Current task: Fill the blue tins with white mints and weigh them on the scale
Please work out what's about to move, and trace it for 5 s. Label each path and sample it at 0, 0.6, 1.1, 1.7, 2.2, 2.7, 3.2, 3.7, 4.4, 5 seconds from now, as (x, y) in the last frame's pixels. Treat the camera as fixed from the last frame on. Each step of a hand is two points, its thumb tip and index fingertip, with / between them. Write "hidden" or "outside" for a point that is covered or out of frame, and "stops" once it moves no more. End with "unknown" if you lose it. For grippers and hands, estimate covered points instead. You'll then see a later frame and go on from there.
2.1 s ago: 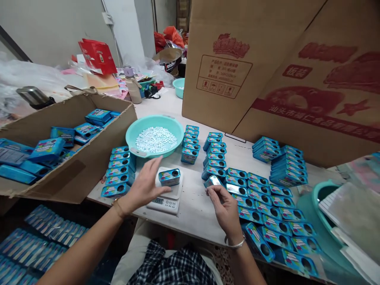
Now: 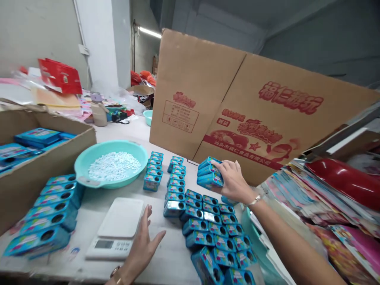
blue mint tin: (210, 180) (154, 247) (135, 279) (124, 210) (117, 210) (114, 210) (114, 210) (124, 206) (129, 205) (125, 209)
blue mint tin: (208, 172) (154, 232) (151, 235) stops
blue mint tin: (208, 164) (156, 218) (152, 222) stops
handful of white mints: hidden hidden hidden hidden (119, 160) (131, 156) (151, 166) (144, 187) (137, 189) (144, 188)
left hand: (160, 228)/(148, 206) (146, 263)/(149, 234) (125, 282)/(130, 260) (121, 218)/(115, 204) (118, 219)/(108, 198) (22, 281)/(35, 258) (77, 237)/(66, 219) (127, 208)/(126, 193) (125, 211)/(132, 196) (116, 212)/(117, 200)
right hand: (212, 187)/(211, 163) (158, 259)/(153, 222) (172, 227)/(171, 211) (92, 175)/(95, 168) (113, 154)/(115, 155) (133, 150)/(131, 151) (152, 155)/(148, 157) (148, 170)/(143, 175) (141, 172)/(137, 177) (152, 173)/(147, 176)

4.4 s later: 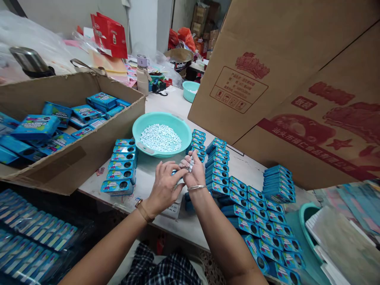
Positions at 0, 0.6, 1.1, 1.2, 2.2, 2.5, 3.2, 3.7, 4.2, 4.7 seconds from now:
blue mint tin: (177, 176) (171, 177) (195, 166) stops
blue mint tin: (189, 206) (189, 206) (189, 206) (189, 206) (189, 206) (204, 212) (174, 178) (171, 177) (171, 176) (176, 175)
handful of white mints: (190, 165) (196, 165) (262, 198) (264, 205) (276, 220) (267, 216) (250, 205) (221, 181) (196, 167) (186, 165)
left hand: (181, 182)/(188, 171) (174, 181)/(175, 171) (160, 176)/(156, 160) (167, 178)/(164, 162) (212, 188)/(214, 169) (205, 222)/(214, 207) (177, 179)/(172, 151) (141, 187)/(132, 169) (173, 185)/(170, 164) (180, 179)/(180, 170)
right hand: (194, 148)/(191, 153) (203, 151)/(201, 154) (267, 183)/(267, 184) (268, 189)/(268, 190) (278, 206)/(282, 204) (269, 201)/(271, 200) (250, 189)/(250, 187) (221, 169)/(221, 168) (201, 151)/(198, 154) (193, 151)/(188, 154)

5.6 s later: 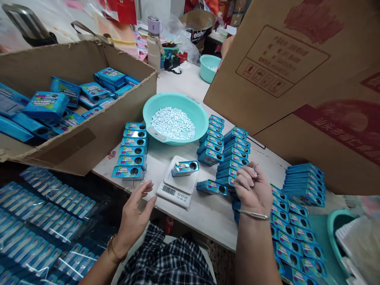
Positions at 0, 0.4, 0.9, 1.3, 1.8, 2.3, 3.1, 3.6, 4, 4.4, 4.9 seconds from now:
blue mint tin: (185, 168) (185, 168) (190, 167) (193, 168) (186, 168) (186, 168) (188, 168) (184, 169) (184, 169) (184, 169) (213, 162)
handful of white mints: (252, 181) (251, 180) (253, 183) (246, 183) (239, 177) (214, 158) (210, 155) (241, 171) (215, 162) (224, 165) (293, 211)
left hand: (154, 197)/(151, 182) (165, 177)/(167, 162) (189, 167)/(189, 167) (200, 163)/(202, 165) (125, 183)/(125, 179) (155, 190)/(155, 180) (194, 173)/(193, 157) (151, 179)/(146, 166) (158, 185)/(156, 173) (175, 182)/(173, 163) (214, 168)/(224, 162)
right hand: (254, 165)/(256, 165) (253, 167)/(255, 165) (255, 169)/(258, 167) (248, 169)/(250, 167) (242, 163)/(244, 165) (217, 143)/(214, 147) (217, 141)/(213, 145) (242, 160)/(243, 160) (220, 149)/(218, 150) (226, 152)/(226, 153) (296, 198)/(305, 202)

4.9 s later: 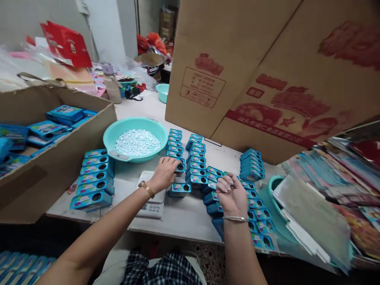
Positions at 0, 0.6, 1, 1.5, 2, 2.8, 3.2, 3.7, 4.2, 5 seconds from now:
blue mint tin: (180, 189) (180, 191) (154, 179) (142, 179) (148, 178) (157, 177) (157, 177) (157, 177) (151, 181) (151, 181)
handful of white mints: (230, 186) (234, 187) (200, 175) (179, 166) (168, 166) (161, 169) hidden hidden hidden hidden
left hand: (176, 172)/(182, 164) (182, 196)/(184, 186) (157, 185)/(151, 161) (114, 191)/(88, 171) (155, 184)/(150, 166) (161, 180)/(160, 172) (161, 182)/(158, 170) (154, 171)/(154, 171) (111, 199)/(111, 193) (132, 194)/(130, 183)
right hand: (231, 176)/(233, 176) (235, 178)/(237, 178) (203, 165)/(202, 167) (183, 158)/(181, 158) (172, 156)/(171, 158) (163, 160)/(162, 162) (161, 162)/(152, 161) (138, 151)/(145, 145) (122, 153)/(127, 152) (152, 125)/(153, 131)

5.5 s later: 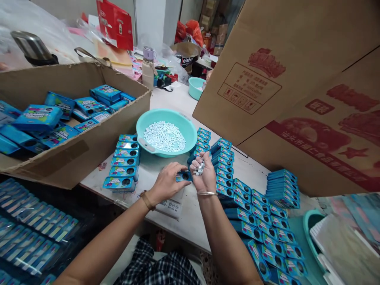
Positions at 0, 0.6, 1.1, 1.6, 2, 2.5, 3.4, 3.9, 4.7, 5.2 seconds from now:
blue mint tin: (183, 177) (182, 177) (175, 177) (176, 177) (179, 178) (206, 180) hidden hidden (201, 178) (201, 178)
blue mint tin: hidden hidden hidden hidden hidden (283, 200) (283, 200) (287, 200) (212, 236) (204, 226)
pair of blue mint tins: hidden hidden hidden hidden hidden (282, 191) (282, 191) (289, 185) (207, 203) (196, 206)
handful of white mints: (199, 168) (201, 167) (233, 182) (229, 185) (233, 191) (270, 219) hidden hidden outside (321, 273)
left hand: (189, 182)/(189, 171) (189, 181)/(190, 171) (137, 179)/(136, 171) (166, 181)/(165, 168) (179, 185)/(181, 168) (204, 184)/(210, 172) (305, 203)/(318, 193) (302, 207)/(310, 200) (217, 239)/(238, 215) (193, 233)/(209, 221)
right hand: (208, 149)/(202, 155) (208, 153)/(203, 158) (235, 168)/(236, 172) (232, 171)/(232, 174) (235, 177)/(236, 179) (274, 203)/(275, 207) unknown

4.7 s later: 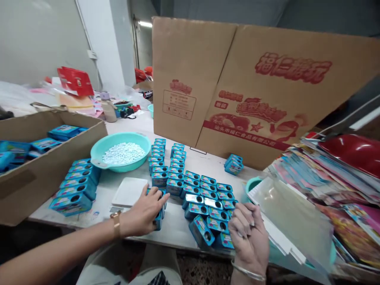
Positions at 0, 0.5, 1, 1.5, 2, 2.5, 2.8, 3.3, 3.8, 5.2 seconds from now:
blue mint tin: (156, 223) (154, 220) (120, 213) (121, 183) (121, 183) (126, 180) (125, 181) (110, 179) (110, 179) (127, 170)
pair of blue mint tins: (158, 199) (156, 208) stops
handful of white mints: (250, 228) (216, 211) (191, 193) (156, 173) (140, 166) (130, 167) (130, 165) (151, 168) (141, 166) (143, 176)
left hand: (156, 222)/(171, 196) (142, 228)/(153, 212) (116, 217)/(116, 203) (92, 193)/(64, 180) (77, 208)/(64, 194) (130, 182)/(129, 173) (130, 181)/(130, 173) (76, 186)/(74, 179) (92, 189)/(92, 182) (126, 175)/(131, 170)
right hand: (253, 207)/(256, 212) (220, 192)/(219, 194) (192, 180)/(190, 180) (159, 163)/(155, 164) (142, 155)/(139, 160) (135, 153)/(133, 160) (132, 154)/(130, 161) (152, 159)/(150, 163) (143, 156)/(140, 161) (149, 169)/(146, 168)

